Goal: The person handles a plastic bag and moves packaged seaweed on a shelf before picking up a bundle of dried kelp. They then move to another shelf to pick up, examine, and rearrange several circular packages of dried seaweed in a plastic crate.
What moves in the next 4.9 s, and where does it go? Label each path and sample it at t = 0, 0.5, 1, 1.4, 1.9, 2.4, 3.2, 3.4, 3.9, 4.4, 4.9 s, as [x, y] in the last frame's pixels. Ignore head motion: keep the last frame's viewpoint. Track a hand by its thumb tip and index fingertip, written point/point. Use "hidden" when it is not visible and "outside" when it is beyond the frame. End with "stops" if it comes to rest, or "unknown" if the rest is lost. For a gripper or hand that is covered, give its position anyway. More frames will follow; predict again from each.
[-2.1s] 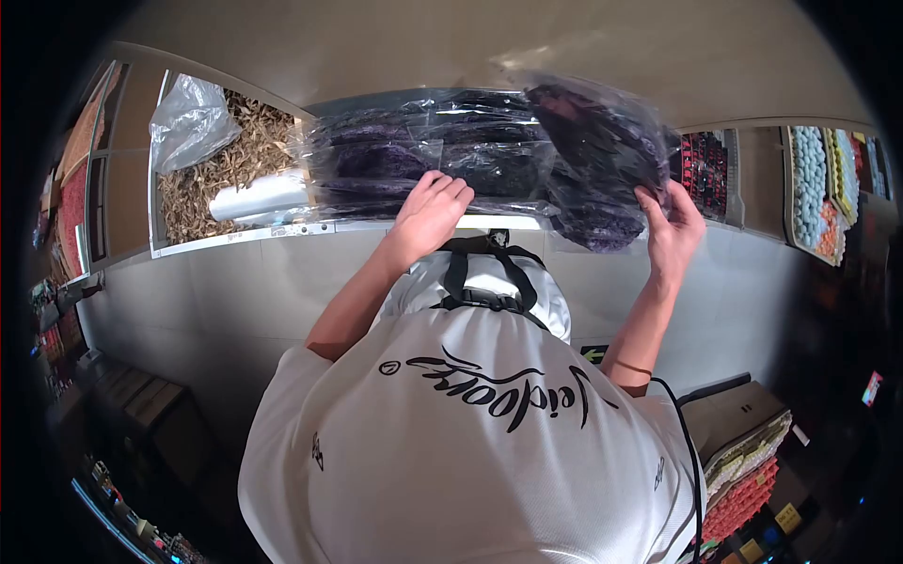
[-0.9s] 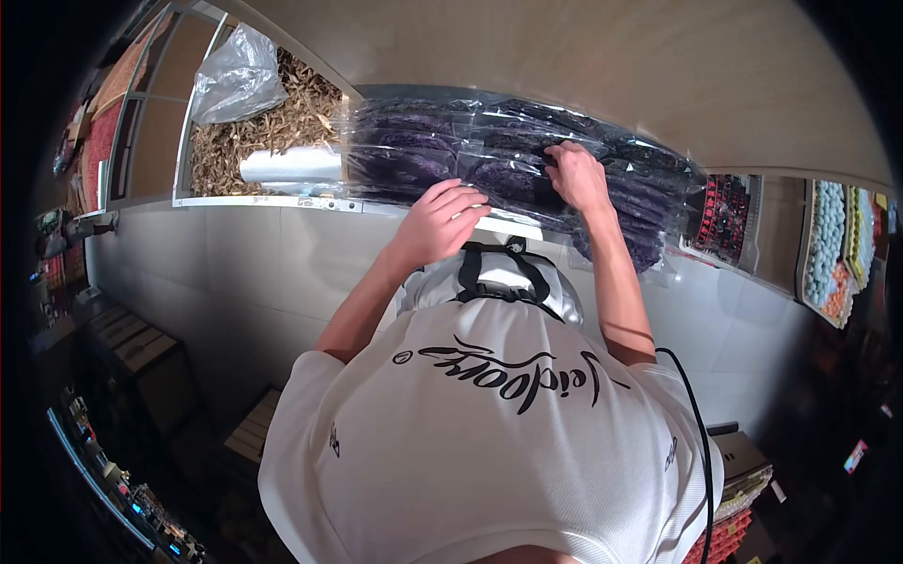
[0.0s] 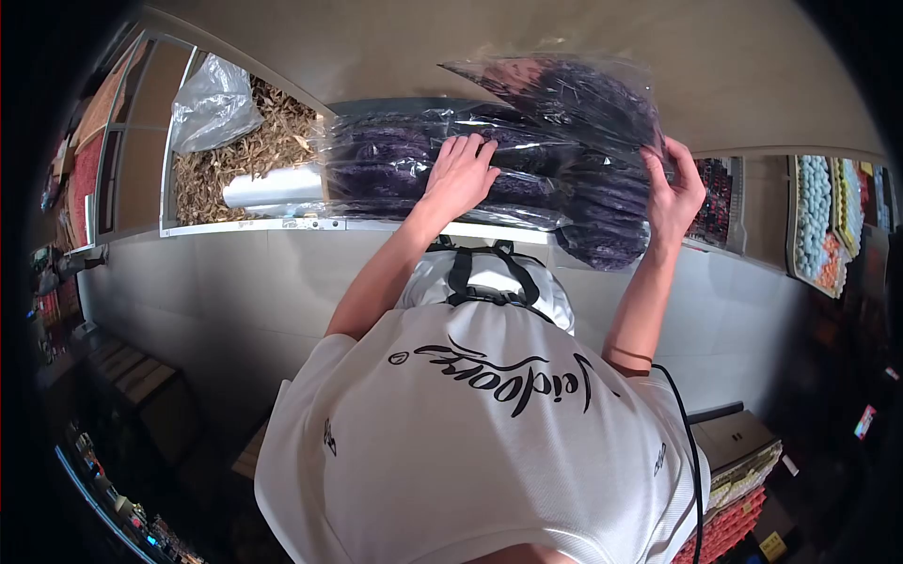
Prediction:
clear bag of purple seaweed: [578, 102] [522, 152] [511, 158] [505, 173] hidden hidden hidden hidden hidden hidden hidden
clear bag of dark seaweed: hidden hidden [519, 131] [581, 141] [506, 189] [492, 192] [483, 203] [487, 199] [494, 204] [499, 200] [515, 206]
left hand: [494, 168]/[495, 142] [489, 199]/[495, 183] [491, 176]/[499, 163] [500, 204]/[517, 202] [455, 164]/[472, 153] [468, 167]/[472, 160] [499, 175]/[495, 164] [489, 176]/[488, 160] [491, 184]/[495, 172] [486, 191]/[490, 181] [508, 217]/[498, 184]
right hand: [642, 149]/[654, 138] [571, 156]/[570, 141] [534, 172]/[544, 144] [638, 186]/[645, 171] [577, 203]/[581, 188] [557, 205]/[543, 190] [540, 218]/[529, 206] [539, 210]/[525, 199] [542, 223]/[521, 211] [530, 221]/[525, 205] [527, 174]/[526, 162]

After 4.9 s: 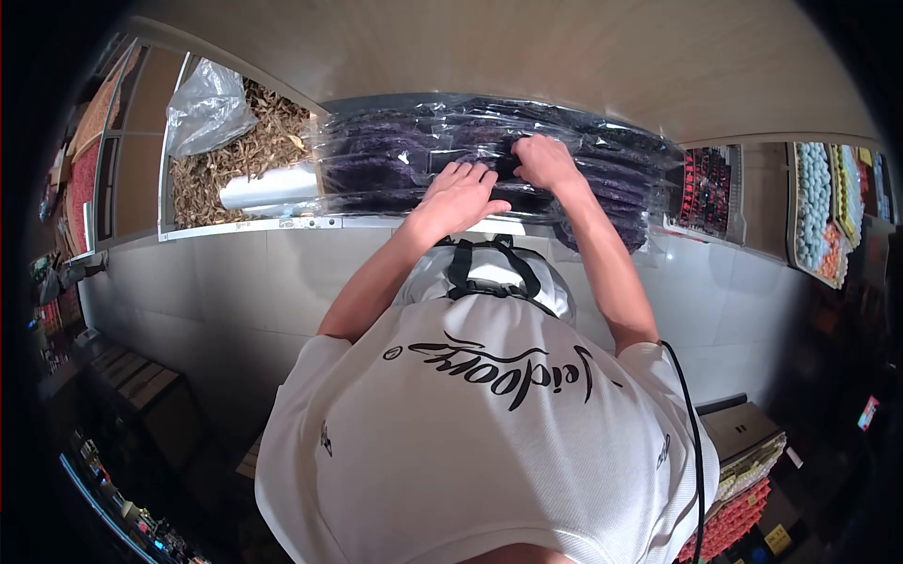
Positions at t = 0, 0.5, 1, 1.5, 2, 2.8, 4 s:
round seaweed package with white label: hidden hidden hidden hidden [765, 249] [776, 213] [774, 206]
left hand: [503, 210]/[492, 177] [483, 205]/[489, 177] [487, 199]/[495, 146] [563, 238]/[581, 189] [699, 317]/[713, 303] [766, 236]/[766, 227] [764, 209]/[762, 205]
right hand: [522, 167]/[520, 154] [520, 168]/[525, 165] [540, 169]/[547, 164] [656, 256]/[650, 262] [671, 322]/[665, 326] [717, 254]/[715, 256] [754, 164]/[750, 161]

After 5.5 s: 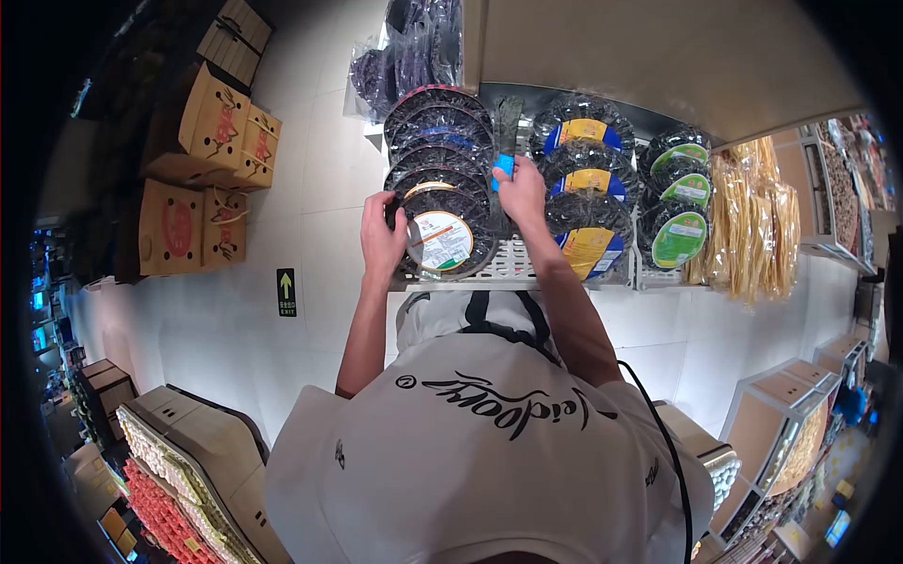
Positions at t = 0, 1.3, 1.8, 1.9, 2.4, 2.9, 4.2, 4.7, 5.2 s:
dried kelp bundle with blue band: [502, 169] [521, 201] [521, 205] [519, 207] [509, 208] [501, 213] [503, 218] [500, 222] [509, 210]
left hand: [400, 210]/[392, 194] [430, 195]/[427, 178] [432, 195]/[428, 180] [431, 195]/[427, 179] [500, 177]/[485, 165] [500, 173]/[490, 174] [507, 168]/[500, 157] [501, 168]/[495, 161] [488, 150]/[477, 131]
right hand: [497, 172]/[509, 165] [527, 166]/[503, 173] [521, 172]/[510, 180] [517, 173]/[507, 181] [489, 199]/[512, 205] [479, 207]/[506, 210] [485, 228]/[494, 225] [482, 232]/[493, 231] [491, 208]/[511, 218]

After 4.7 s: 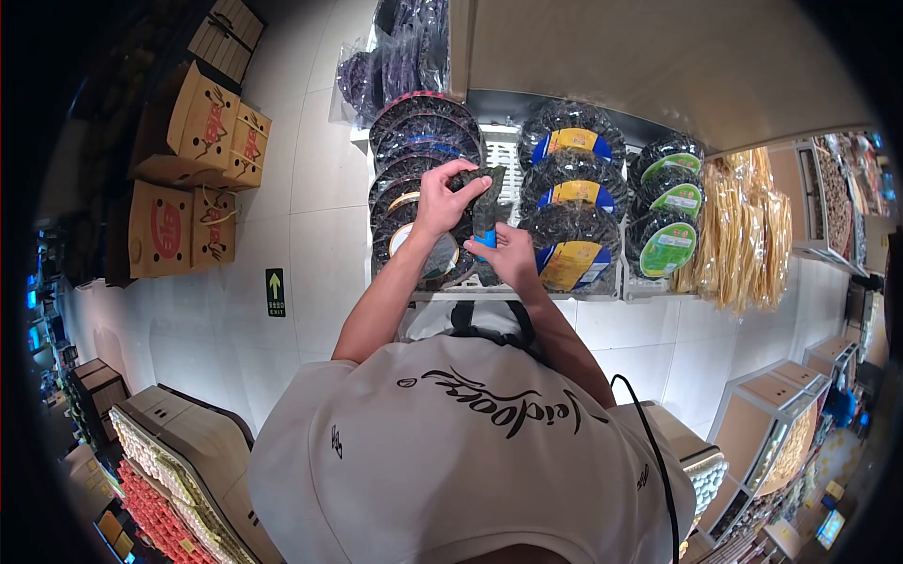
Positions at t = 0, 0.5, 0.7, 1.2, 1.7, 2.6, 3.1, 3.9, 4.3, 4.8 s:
dried kelp bundle with blue band: [485, 235] [495, 221] [495, 200] [481, 202] stops
round seaweed package with white label: [425, 252] [425, 252] [425, 252] [425, 252] [422, 254] [500, 199] [534, 225] [573, 233] [561, 223] [542, 217]
round seaweed package with white label: [404, 203] [404, 203] [404, 203] [404, 203] [403, 213] [421, 232] [416, 225] stops
left hand: [487, 182]/[481, 174] [474, 164]/[463, 143] [425, 165]/[425, 171] [363, 189]/[369, 216] [376, 212]/[371, 198] [374, 211]/[373, 199] [481, 237]/[478, 233] [519, 239]/[519, 228] [504, 231]/[505, 217] [465, 238]/[470, 216]
right hand: [467, 245]/[479, 243] [477, 220]/[497, 230] [480, 201]/[504, 203] [467, 206]/[484, 191] [462, 244]/[480, 236] [555, 220]/[549, 210] [582, 236]/[578, 225] [613, 240]/[610, 223] [604, 229]/[601, 212] [582, 224]/[587, 202]

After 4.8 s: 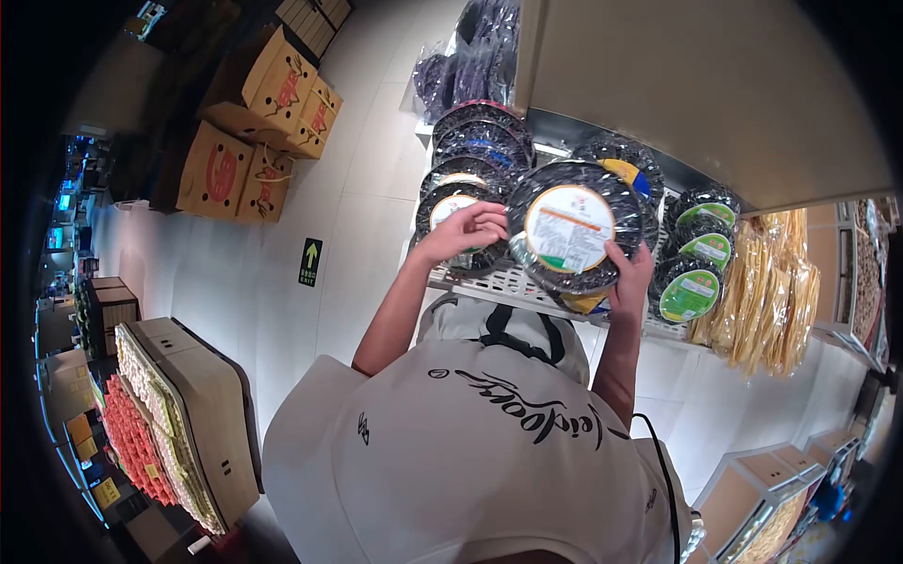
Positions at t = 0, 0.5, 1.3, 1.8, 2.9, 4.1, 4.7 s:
round seaweed package with white label: [570, 228] [583, 208] [586, 206] [595, 216] [595, 222] stops
round seaweed package with white label: [457, 219] [467, 235] [468, 206] [471, 207] stops
left hand: [498, 233]/[507, 216] [439, 219]/[424, 211] [431, 164]/[438, 164] stops
right hand: [607, 245]/[616, 226] [620, 236]/[634, 225] [628, 237]/[636, 227] [636, 245]/[644, 233] [633, 251]/[642, 239] stops

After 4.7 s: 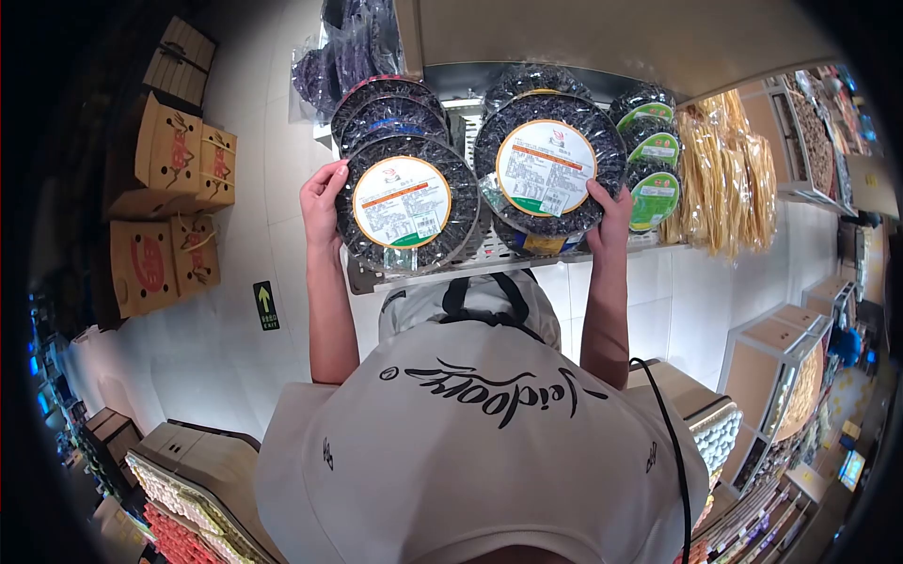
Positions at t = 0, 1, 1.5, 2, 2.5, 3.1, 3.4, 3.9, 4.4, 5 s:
round seaweed package with white label: [546, 166] [567, 176] [514, 162] [489, 170] [494, 172] [527, 166] [479, 171] [411, 229] [412, 234] [479, 173]
round seaweed package with white label: [402, 202] [389, 218] [378, 212] [380, 212] [381, 218] [392, 203] [394, 214] [388, 176] [392, 180] [360, 136]
left hand: [344, 167]/[351, 160] [341, 209]/[339, 200] [334, 191]/[337, 187] [338, 191]/[342, 187] [337, 201]/[340, 201] [349, 189]/[349, 183] [356, 192]/[356, 190] [357, 174]/[349, 164] [358, 173]/[351, 163] [298, 134]/[298, 127]
right hand: [589, 182]/[595, 164] [605, 191]/[607, 175] [553, 185]/[566, 163] [527, 194]/[543, 176] [539, 188]/[550, 169] [572, 186]/[581, 165] [526, 181]/[535, 156] [444, 228]/[445, 201] [444, 230]/[446, 209] [521, 189]/[530, 171]

